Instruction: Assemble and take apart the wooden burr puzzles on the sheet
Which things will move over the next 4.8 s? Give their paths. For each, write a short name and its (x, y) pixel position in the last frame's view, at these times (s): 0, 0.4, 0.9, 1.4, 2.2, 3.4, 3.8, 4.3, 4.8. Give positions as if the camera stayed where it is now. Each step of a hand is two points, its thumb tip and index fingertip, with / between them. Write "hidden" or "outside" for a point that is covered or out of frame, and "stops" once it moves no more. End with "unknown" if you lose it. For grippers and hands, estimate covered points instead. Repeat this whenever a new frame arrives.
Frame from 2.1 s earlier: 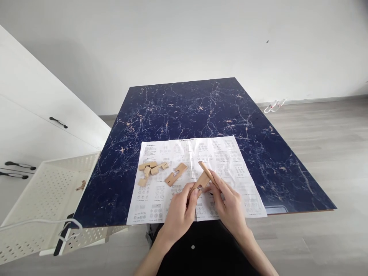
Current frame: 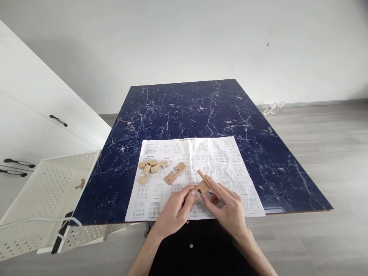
flat slotted wooden piece marked 3: (199, 190) (198, 190) (198, 190) (197, 189) (197, 190) (189, 187) (159, 183) (161, 181) (169, 184)
flat slotted wooden piece marked 2: (207, 182) (209, 184) (208, 185) (207, 184) (205, 187) (191, 188) (158, 182) (161, 181) (168, 181)
flat slotted wooden piece marked 1: (175, 172) (175, 172) (175, 172) (175, 172) (175, 172) (175, 172) (175, 172) (189, 177) (179, 186)
left hand: (197, 191)/(199, 203) (197, 191)/(198, 204) (195, 191)/(197, 202) (196, 190)/(202, 193) (198, 189)/(206, 190) (185, 190)/(189, 195) (158, 189)/(164, 189) (159, 187)/(166, 187) (167, 185)/(167, 198)
right hand: (205, 193)/(204, 175) (208, 193)/(203, 173) (207, 193)/(202, 173) (206, 192)/(200, 173) (205, 193)/(198, 175) (201, 201)/(201, 177) (180, 180)/(171, 170) (190, 180)/(189, 183) (185, 192)/(177, 184)

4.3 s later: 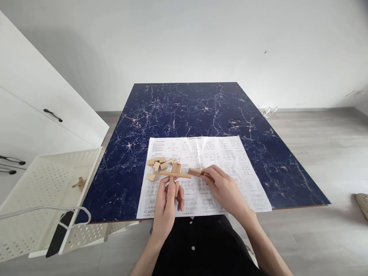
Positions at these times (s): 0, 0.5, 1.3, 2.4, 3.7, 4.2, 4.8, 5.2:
flat slotted wooden piece marked 3: (175, 176) (184, 178) (200, 189) (240, 154) (249, 149) stops
flat slotted wooden piece marked 2: (175, 175) (183, 175) (204, 191) (240, 153) (251, 150) stops
flat slotted wooden piece marked 1: (198, 173) (192, 180) (196, 183) (243, 152) (248, 149) stops
pale notched wooden block: (167, 164) (167, 164) (167, 164) (167, 164) (168, 161) (194, 167) (197, 173) (198, 177)
pale notched wooden block: (154, 172) (154, 172) (154, 172) (154, 172) hidden (189, 178) (185, 186) (186, 187)
left hand: (174, 181)/(180, 181) (183, 178)/(182, 192) (197, 184)/(195, 205) (198, 179)/(198, 186) (175, 168)/(169, 149) (199, 180)/(195, 161) (187, 194)/(182, 172) (188, 198)/(183, 173)
right hand: (203, 175)/(201, 178) (204, 185)/(193, 177) (211, 185)/(207, 179) (244, 157)/(241, 164) (220, 178)/(217, 185) (220, 178)/(216, 184) (198, 187)/(197, 166) (196, 186)/(195, 168)

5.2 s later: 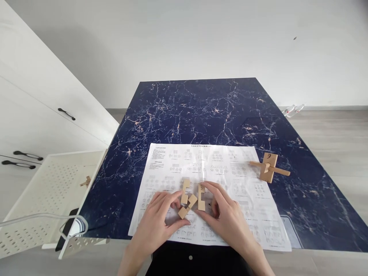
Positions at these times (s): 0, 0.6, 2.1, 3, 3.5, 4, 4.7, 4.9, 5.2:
pale notched wooden block: (201, 197) (210, 199) (217, 187) (217, 190) (212, 191) (206, 195) stops
pale notched wooden block: (185, 192) (185, 192) (185, 192) (191, 184) (197, 187) (201, 194) (203, 194) (205, 196) (205, 200)
pale notched wooden block: (187, 206) (190, 203) (168, 191) (167, 177) stops
left hand: (188, 222)/(185, 192) (186, 211)/(184, 208) (163, 187)/(170, 178) (195, 191)/(190, 192) (197, 195)/(199, 188) (202, 202)/(198, 183) (202, 203)/(197, 183) (203, 206)/(196, 181) (204, 209)/(202, 183)
right hand: (199, 207)/(199, 185) (207, 199)/(215, 216) (212, 192)/(208, 193) (211, 195)/(215, 206) (215, 197)/(210, 182) (210, 201)/(204, 187) (208, 200)/(207, 203) (210, 201)/(210, 213) (214, 198)/(217, 217)

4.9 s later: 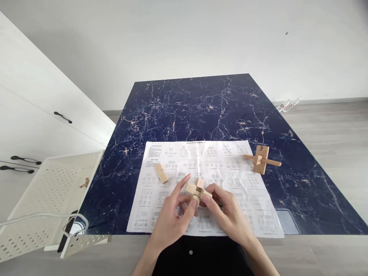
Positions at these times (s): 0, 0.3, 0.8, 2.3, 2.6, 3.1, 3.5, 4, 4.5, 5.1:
pale notched wooden block: (198, 192) (200, 190) (199, 194) (136, 180) (141, 178) (182, 178) (190, 183) (198, 192) (201, 196) (199, 197)
pale notched wooden block: (198, 189) (199, 193) (200, 198) (139, 182) (144, 181) (182, 182) (190, 186) (197, 197) (199, 200) (197, 209)
pale notched wooden block: (162, 173) (162, 173) (162, 173) (160, 174) (169, 186) (190, 190) (193, 194) (201, 201) (202, 206) (200, 210)
left hand: (197, 199)/(191, 176) (198, 201)/(196, 177) (200, 209)/(202, 185) (142, 186)/(149, 184) (148, 185)/(153, 184) (183, 191)/(185, 186) (191, 196)/(192, 203) (197, 206)/(198, 214) (199, 211)/(198, 220) (206, 214)/(198, 218)
right hand: (203, 193)/(205, 205) (207, 190)/(211, 209) (207, 188)/(215, 215) (168, 195)/(157, 181) (176, 188)/(171, 190) (195, 191)/(187, 189) (203, 198)/(195, 196) (214, 202)/(202, 203) (213, 209)/(203, 211) (201, 210)/(194, 209)

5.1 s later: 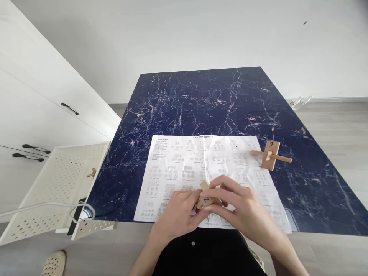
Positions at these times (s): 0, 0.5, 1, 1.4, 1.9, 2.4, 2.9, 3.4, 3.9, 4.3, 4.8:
pale notched wooden block: (206, 189) (211, 195) (206, 191) (203, 189) (205, 184) (204, 183) (243, 161) (245, 151) stops
pale notched wooden block: (204, 200) (206, 200) (199, 194) (198, 192) (203, 187) (205, 186) (243, 162) (245, 152) stops
pale notched wooden block: (206, 201) (206, 198) (198, 188) (198, 186) (203, 183) (207, 183) (242, 166) (241, 148) stops
left hand: (212, 206)/(203, 209) (208, 206)/(201, 215) (202, 197)/(198, 206) (201, 193)/(196, 201) (202, 195)/(200, 199) (204, 195)/(201, 192) (206, 195)/(205, 190) (203, 191)/(205, 193) stops
right hand: (208, 201)/(201, 200) (215, 196)/(210, 186) (209, 198)/(214, 200) (206, 193)/(216, 208) (211, 190)/(217, 207) (214, 184)/(220, 207) (242, 167)/(234, 177) (204, 194)/(202, 199) stops

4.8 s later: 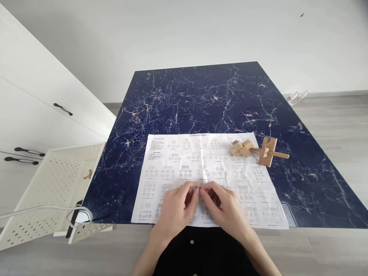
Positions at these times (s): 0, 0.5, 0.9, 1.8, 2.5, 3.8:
flat slotted wooden piece marked 3: (267, 152) (267, 152) (267, 152) (267, 152) (267, 152) (258, 162)
flat slotted wooden piece marked 2: (270, 153) (270, 153) (270, 153) (270, 153) (270, 153) (266, 166)
flat slotted wooden piece marked 1: (266, 152) (266, 152) (266, 152) (266, 152) (266, 152) (258, 160)
right hand: (201, 191)/(200, 198) (201, 191)/(199, 197) (201, 191)/(199, 197) (202, 191)/(199, 197) (253, 169)/(249, 184) (249, 177)/(253, 188)

